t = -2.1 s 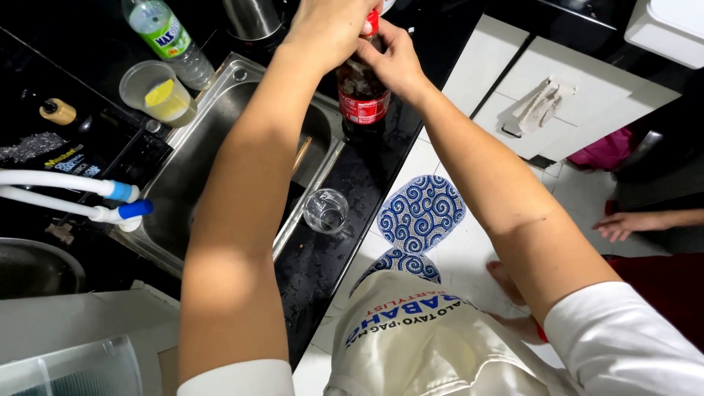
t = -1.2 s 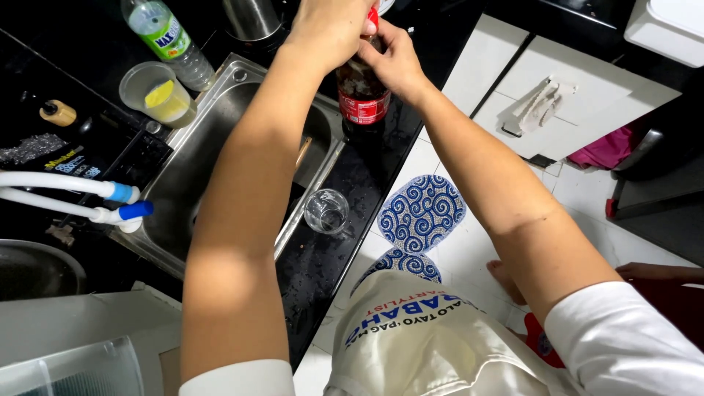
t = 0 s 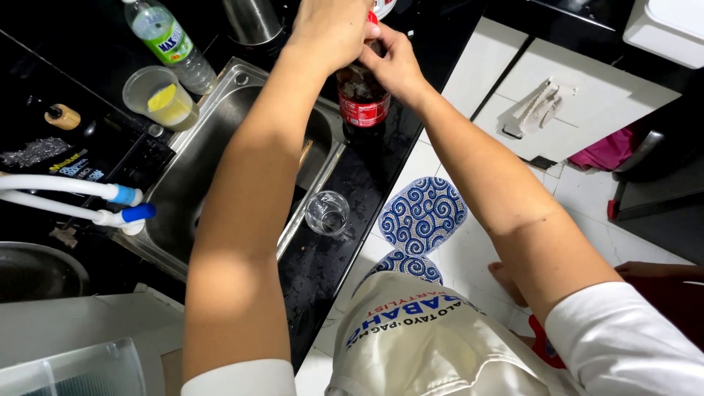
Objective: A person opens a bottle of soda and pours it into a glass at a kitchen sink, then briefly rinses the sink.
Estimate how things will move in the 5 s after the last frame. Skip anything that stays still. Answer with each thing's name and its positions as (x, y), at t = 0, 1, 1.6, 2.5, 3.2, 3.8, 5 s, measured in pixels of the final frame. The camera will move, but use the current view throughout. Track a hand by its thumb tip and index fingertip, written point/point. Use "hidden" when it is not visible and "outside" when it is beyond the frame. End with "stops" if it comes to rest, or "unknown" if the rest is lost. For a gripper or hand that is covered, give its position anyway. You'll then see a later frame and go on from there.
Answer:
cola bottle with red label: (364, 96) (364, 95) (365, 95) (365, 94) (363, 94) (305, 95) (282, 107)
red bottle cap: (372, 20) (366, 24) (371, 29) (369, 23) (370, 21) (317, 31) (284, 72)
left hand: (372, 28)/(358, 23) (342, 10)/outside (354, 38)/(374, 35) (347, 19)/(363, 4) (287, 64)/(292, 43) (288, 166)/(290, 168) (303, 175)/(304, 177)
right hand: (350, 43)/(358, 47) (351, 44)/(354, 43) (353, 44)/(354, 42) (353, 43)/(351, 34) (354, 38)/(355, 34) (304, 48)/(302, 42) (278, 89)/(277, 77)

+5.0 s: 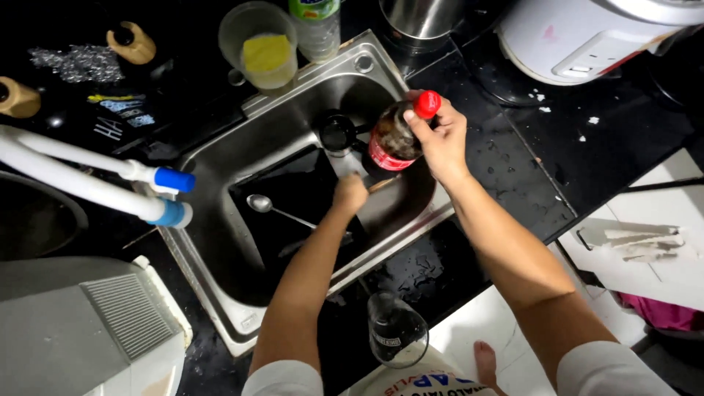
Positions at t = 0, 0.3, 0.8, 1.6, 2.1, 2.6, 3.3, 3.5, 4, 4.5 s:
cola bottle with red label: (396, 141) (386, 150) (361, 168) (358, 179) stops
red bottle cap: (427, 105) (407, 118) (366, 143) (364, 152) stops
wooden-handled knife: (380, 185) (383, 208) (370, 216) stops
left hand: (358, 180)/(358, 183) (367, 207)/(368, 210) (330, 181)/(325, 178) (184, 171)/(197, 161) (197, 190)/(215, 181) (247, 184)/(256, 180) (186, 168)/(205, 168) (170, 164)/(184, 166) (184, 166)/(186, 171) (254, 189)/(249, 184)
right hand: (403, 112)/(410, 97) (386, 128)/(394, 113) (352, 156)/(359, 136) (242, 208)/(237, 210) (223, 185)/(218, 179) (222, 178)/(214, 175) (332, 199)/(322, 190) (374, 186)/(356, 163) (394, 171)/(390, 162) (357, 181)/(382, 130)

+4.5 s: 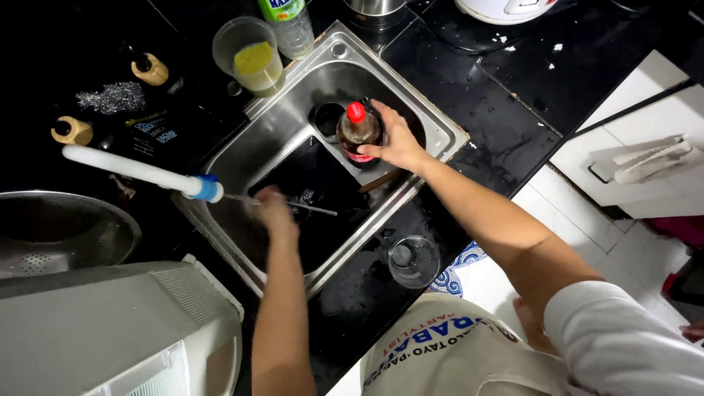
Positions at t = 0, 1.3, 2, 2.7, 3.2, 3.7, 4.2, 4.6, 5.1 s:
left hand: (270, 184)/(265, 181) (352, 125)/(350, 112) (354, 119)/(348, 112) (361, 119)/(345, 106) (362, 117)/(344, 105) (349, 107)/(326, 95) (335, 119)/(362, 101) (343, 118)/(356, 112) (353, 116)/(345, 103)
right hand: (359, 151)/(371, 100) (352, 154)/(360, 105) stops

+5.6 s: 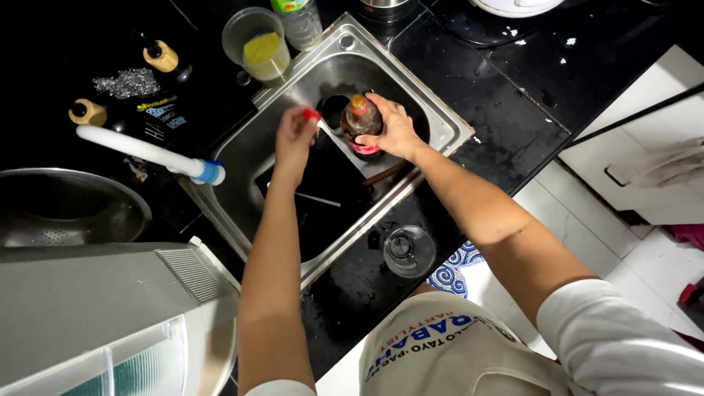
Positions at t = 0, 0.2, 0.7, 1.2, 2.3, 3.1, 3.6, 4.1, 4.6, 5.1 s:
red bottle cap: (311, 114) (293, 144) (267, 174) (264, 183) (395, 173) (443, 139) (497, 136) stops
left hand: (315, 119)/(306, 108) (297, 146)/(289, 138) (270, 175)/(262, 169) (258, 182)/(257, 179) (391, 185)/(392, 148) (373, 190)/(365, 160) (336, 250)/(326, 231) (305, 281)/(313, 274) (314, 280)/(316, 285) (320, 298)/(307, 307)
right hand: (358, 143)/(366, 94) (359, 144)/(370, 92) (386, 162)/(395, 109) (440, 158)/(446, 133) (394, 180)/(396, 168) (433, 152)/(437, 138) (489, 140)/(503, 134) (489, 199)/(495, 208) (460, 232)/(463, 235) (451, 245)/(451, 238)

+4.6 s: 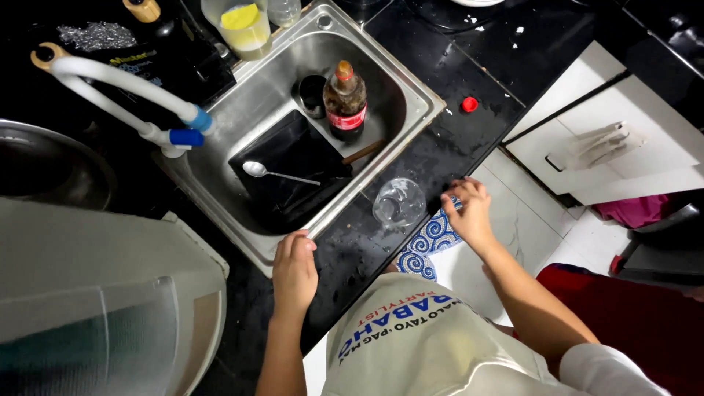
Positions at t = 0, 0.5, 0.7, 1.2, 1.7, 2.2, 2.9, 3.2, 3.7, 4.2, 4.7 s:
left hand: (310, 244)/(311, 251) (317, 260)/(302, 273) (316, 263)/(303, 276) (318, 263)/(305, 276) (314, 260)/(307, 272) (309, 257)/(305, 267) (311, 247)/(285, 227) (394, 201)/(358, 191) (483, 141)/(460, 120) (460, 143)/(427, 127) (459, 145)/(426, 138)
right hand: (442, 196)/(445, 199) (434, 209)/(434, 204) (434, 210)/(435, 205) (443, 214)/(443, 212) (452, 212)/(452, 221) (465, 202)/(455, 224) (443, 151)/(440, 136) (484, 123)/(477, 108) (503, 108)/(493, 99) (474, 105)/(464, 96) (439, 99)/(427, 90)

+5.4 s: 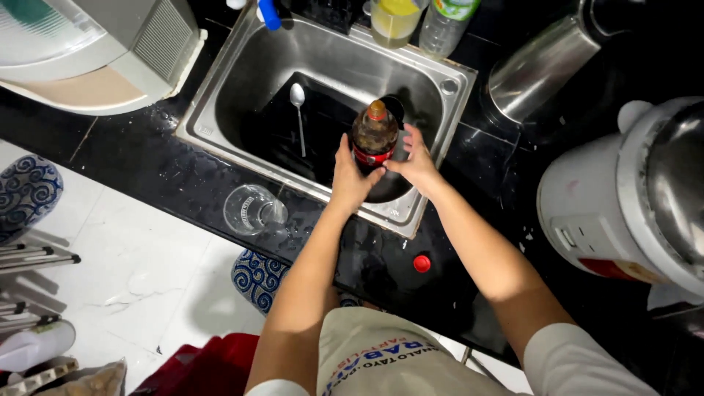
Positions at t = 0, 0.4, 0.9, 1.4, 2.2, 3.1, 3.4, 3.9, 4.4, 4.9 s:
left hand: (385, 172)/(344, 133) (388, 161)/(349, 121) (387, 160)/(351, 124) (388, 160)/(353, 123) (386, 160)/(349, 123) (382, 161)/(343, 123) (370, 170)/(344, 136) (366, 172)/(354, 145) stops
right hand: (384, 163)/(407, 126) (383, 163)/(405, 117) (384, 161)/(401, 110) (383, 161)/(397, 111) (381, 159)/(395, 110) (395, 154)/(401, 108) (393, 122)/(398, 94) (394, 108)/(383, 96) (392, 105)/(375, 96) (394, 105)/(375, 99)

